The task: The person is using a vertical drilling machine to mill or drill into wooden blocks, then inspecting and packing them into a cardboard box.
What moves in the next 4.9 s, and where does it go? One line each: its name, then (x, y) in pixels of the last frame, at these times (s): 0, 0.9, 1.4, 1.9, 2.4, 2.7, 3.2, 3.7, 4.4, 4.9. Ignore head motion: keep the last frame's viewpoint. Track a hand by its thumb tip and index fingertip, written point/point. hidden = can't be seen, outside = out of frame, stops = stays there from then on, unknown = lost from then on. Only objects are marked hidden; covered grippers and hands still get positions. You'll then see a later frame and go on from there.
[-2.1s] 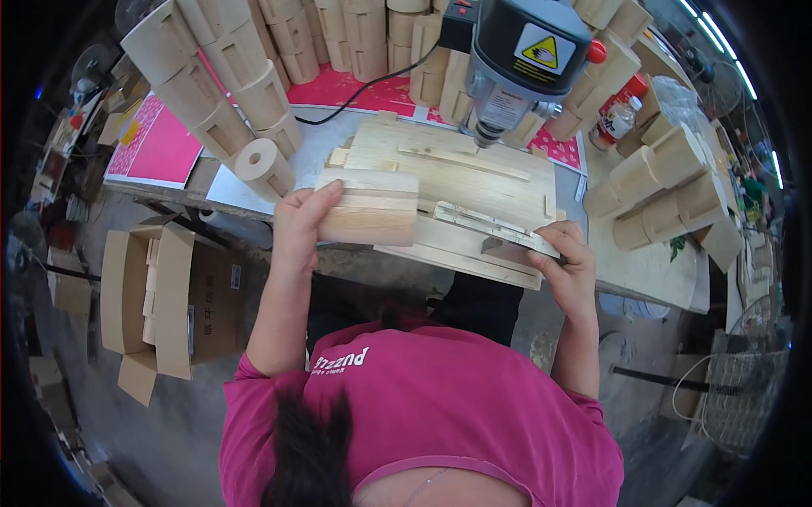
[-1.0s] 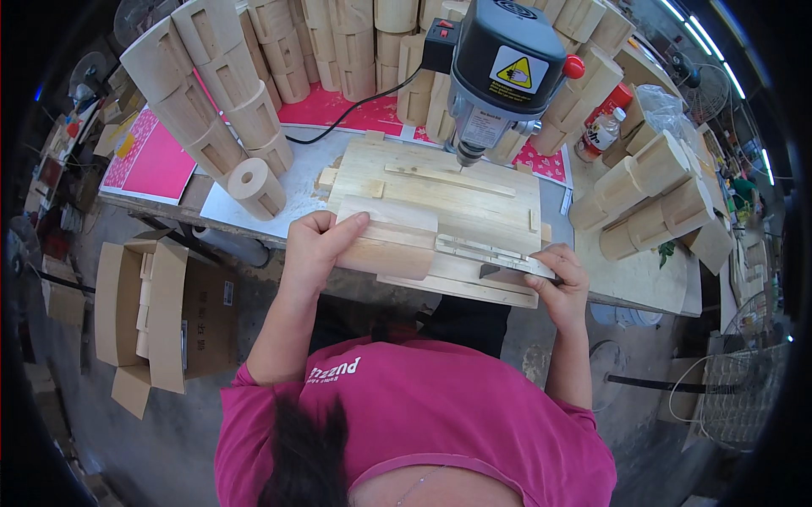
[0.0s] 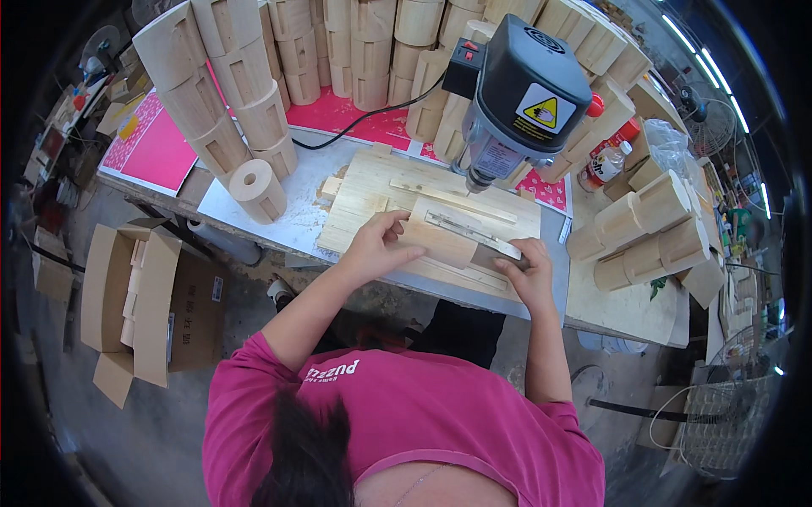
slotted wooden cylinder: (443, 233) (440, 207) (437, 207) (439, 205) (465, 215) (464, 213) (464, 214) (462, 212) (343, 290) (226, 202)
wooden drilling jig with metal guide: (476, 257) (475, 226) (473, 227) (475, 225) (500, 235) (498, 233) (497, 234) (496, 233) (405, 334) (425, 326)
drill press lever with red knob: (594, 105) (594, 105) (617, 144) (531, 221) (596, 99) (589, 190) (533, 226) (592, 104) stops
left hand: (416, 243)/(407, 230) (409, 235)/(408, 207) (408, 236)/(409, 205) (407, 234)/(408, 204) (434, 237)/(432, 214) (431, 238)/(432, 211) (433, 238)/(431, 214) (436, 237)/(434, 210) (312, 305)/(305, 287) (184, 196)/(200, 205)
right hand: (498, 262)/(507, 245) (564, 180)/(572, 164) (585, 116)/(590, 140) (517, 215)/(516, 207) (588, 77)/(587, 90) (577, 170)/(573, 183) (523, 217)/(522, 215) (564, 123)/(560, 120) (460, 314)/(462, 309) (461, 301)/(462, 304)

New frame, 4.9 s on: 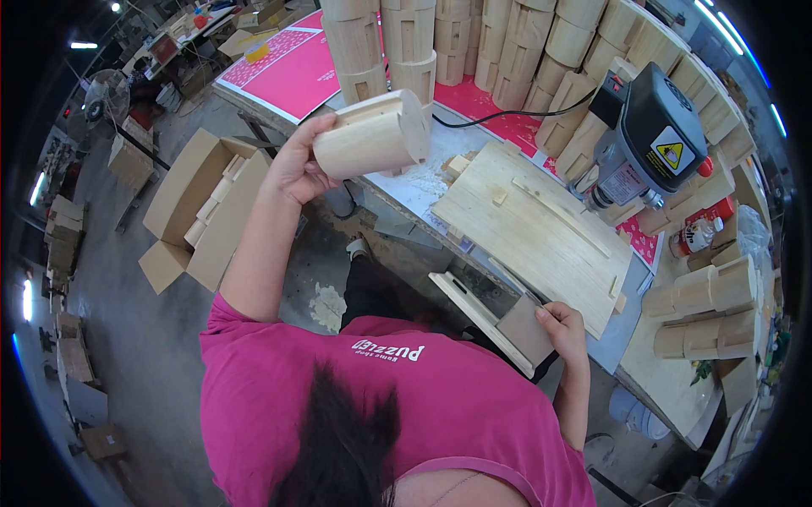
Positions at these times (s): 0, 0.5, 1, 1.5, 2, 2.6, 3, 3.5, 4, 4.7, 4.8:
slotted wooden cylinder: (370, 136) (380, 103) (373, 97) (380, 119) (382, 106) (375, 105) (389, 106) stops
slotted wooden cylinder: hidden hidden hidden hidden (621, 208) (621, 208) (621, 208) (613, 206) (675, 287) (487, 212) (485, 210)
wooden drilling jig with metal guide: (502, 319) (509, 320) (522, 318) (515, 318) (526, 327) (588, 296) (596, 278) (598, 286) (598, 286) (572, 281) (570, 277)
left hand: (329, 117)/(340, 131) (387, 113)/(363, 98) (335, 124)/(346, 102) (327, 137)/(333, 117) (373, 114)/(372, 96) (367, 113)/(374, 89) (409, 130)/(412, 106) (461, 252)/(467, 227) (537, 286)/(563, 236) (482, 185)/(473, 159) (480, 181)/(470, 158)
right hand: (538, 311)/(537, 315) (539, 319)/(542, 319) (551, 327)/(555, 326) (548, 329)/(552, 326) (553, 334)/(557, 334) (599, 317)/(604, 311) (601, 302)/(610, 289) (605, 198)/(629, 182) (670, 313)/(710, 285) (596, 307)/(615, 287) (604, 300)/(614, 288)

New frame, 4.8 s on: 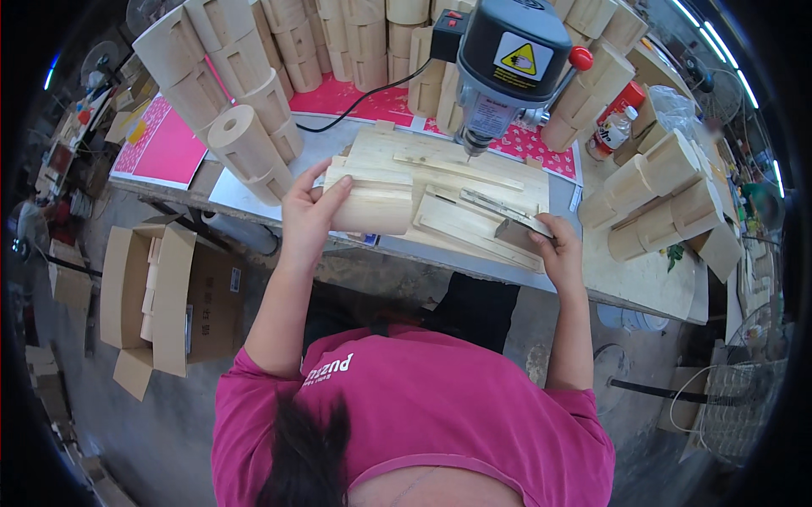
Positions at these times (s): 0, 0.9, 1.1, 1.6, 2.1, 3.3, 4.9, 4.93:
slotted wooden cylinder: (368, 202) (439, 224) (447, 224) (458, 183) (444, 179) (444, 178) (469, 187) (468, 186)
wooden drilling jig with metal guide: (488, 227) (481, 242) (489, 243) (496, 201) (481, 197) (482, 196) (505, 207) (504, 205)
drill press lever with red knob: (580, 58) (580, 58) (580, 58) (580, 58) (580, 58) (548, 186) (587, 62) (587, 62)
left hand: (347, 178)/(334, 159) (413, 243)/(396, 201) (423, 255)/(412, 216) (433, 211)/(425, 172) (419, 208)/(414, 177) (420, 206)/(414, 182) (443, 211)/(437, 189) (443, 211)/(438, 189)
right hand: (533, 235)/(538, 219) (521, 243)/(542, 214) (516, 245)/(529, 236) (522, 209)/(534, 202) (544, 184)/(554, 169) (538, 172)/(534, 173) (570, 38)/(572, 54) (570, 47)/(570, 60)

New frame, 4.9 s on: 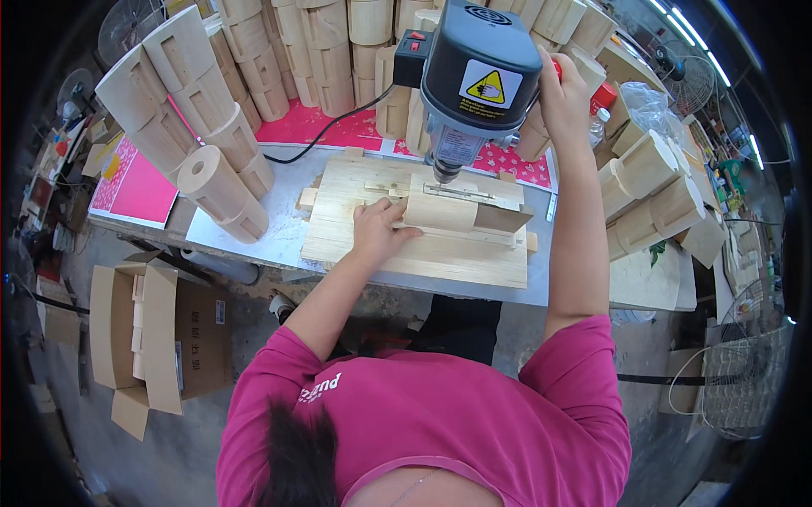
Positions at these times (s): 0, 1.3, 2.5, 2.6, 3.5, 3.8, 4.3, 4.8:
slotted wooden cylinder: (441, 204) (355, 269) (417, 199) (416, 199) (418, 199) (415, 198) (442, 204) (440, 203)
wooden drilling jig with metal guide: (480, 221) (439, 285) (455, 215) (453, 215) (456, 215) (453, 213) (479, 220) (478, 219)
drill press lever with red knob: (557, 70) (558, 71) (558, 71) (558, 71) (539, 195) (507, 204) (558, 62) (545, 180)
left hand: (418, 232)/(411, 211) (324, 240)/(327, 261) (391, 233)/(386, 198) (390, 232)/(386, 200) (389, 231)/(386, 204) (388, 230)/(385, 205) (413, 230)/(410, 208) (412, 235)/(411, 203)
right hand: (540, 57)/(539, 68) (494, 281)/(495, 263) (477, 208)/(483, 192) (479, 206)/(486, 187) (521, 180)/(515, 184) (496, 196)/(490, 190) (542, 42)/(549, 59) (528, 168)/(524, 173)

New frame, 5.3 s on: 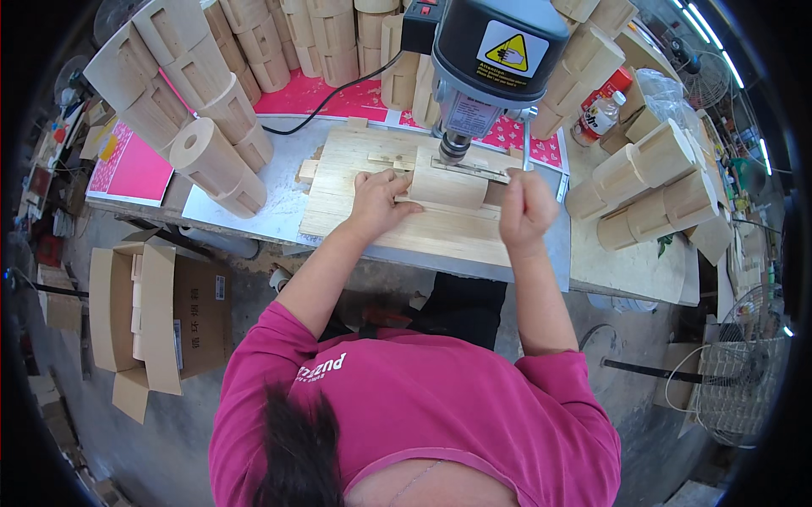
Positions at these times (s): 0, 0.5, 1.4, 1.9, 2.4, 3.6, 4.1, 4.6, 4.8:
slotted wooden cylinder: (449, 180) (452, 178) (285, 231) (357, 244) (446, 213) (429, 175) (426, 175) (429, 177) (453, 180)
wooden drilling jig with metal guide: (487, 198) (490, 197) (424, 283) (440, 259) (484, 233) (470, 194) (467, 194) (469, 197) (490, 200)
drill press lever with red knob: (527, 188) (578, 48) (578, 48) (578, 48) (578, 48) (587, 45) (539, 188) (597, 91) (585, 42)
left hand: (418, 211)/(417, 181) (425, 208)/(419, 178) (243, 209)/(259, 214) (328, 212)/(330, 235) (419, 238)/(413, 210) (397, 205)/(395, 173) (396, 206)/(394, 174) (401, 208)/(397, 183) (422, 211)/(418, 178)
right hand: (516, 170)/(515, 167) (552, 76)/(548, 77) (469, 269)/(474, 256) (489, 257)/(492, 238) (504, 231)/(512, 213) (574, 26)/(568, 41) (527, 174)/(521, 175) (573, 76)/(573, 91) (572, 20)/(572, 34)

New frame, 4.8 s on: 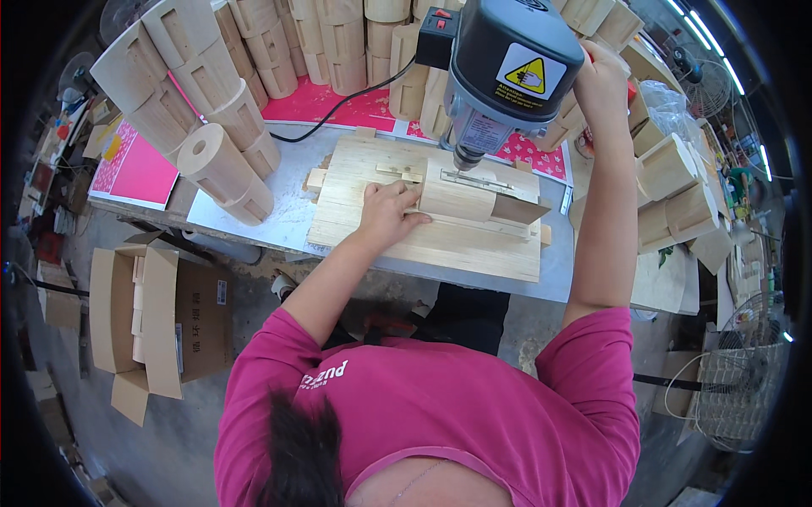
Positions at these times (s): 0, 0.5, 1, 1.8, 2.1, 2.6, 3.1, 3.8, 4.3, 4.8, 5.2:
slotted wooden cylinder: (458, 191) (455, 192) (453, 191) (446, 202) (318, 205) (272, 195) (172, 119) (179, 126) stops
slotted wooden cylinder: (604, 70) (604, 70) (604, 70) (604, 70) (604, 70) (604, 70) (604, 70) (604, 70) (604, 70) (597, 63) (622, 105)
wooden drilling jig with metal guide: (495, 212) (492, 212) (489, 209) (485, 219) (466, 278) (450, 285) (451, 287) (477, 255) (484, 240) stops
drill press lever with red knob: (591, 58) (560, 191) (551, 204) (583, 64) stops
left hand: (428, 222)/(424, 190) (424, 219)/(420, 199) (423, 221)/(417, 195) (417, 225)/(412, 204) (291, 194)/(296, 187) (212, 196)/(244, 181) (173, 112)/(143, 114) (185, 107)/(158, 102) (398, 257)/(392, 239) (363, 272)/(355, 257) (393, 253)/(384, 229)
right hand: (580, 37)/(578, 49) (548, 179)/(542, 176) (534, 176)/(534, 172) (508, 220)/(513, 203) (508, 254)/(504, 252) (481, 260)/(480, 263) (478, 262)/(479, 265) (529, 253)/(528, 239) (557, 195)/(562, 177) (588, 63)/(612, 55) (632, 113)/(656, 119)

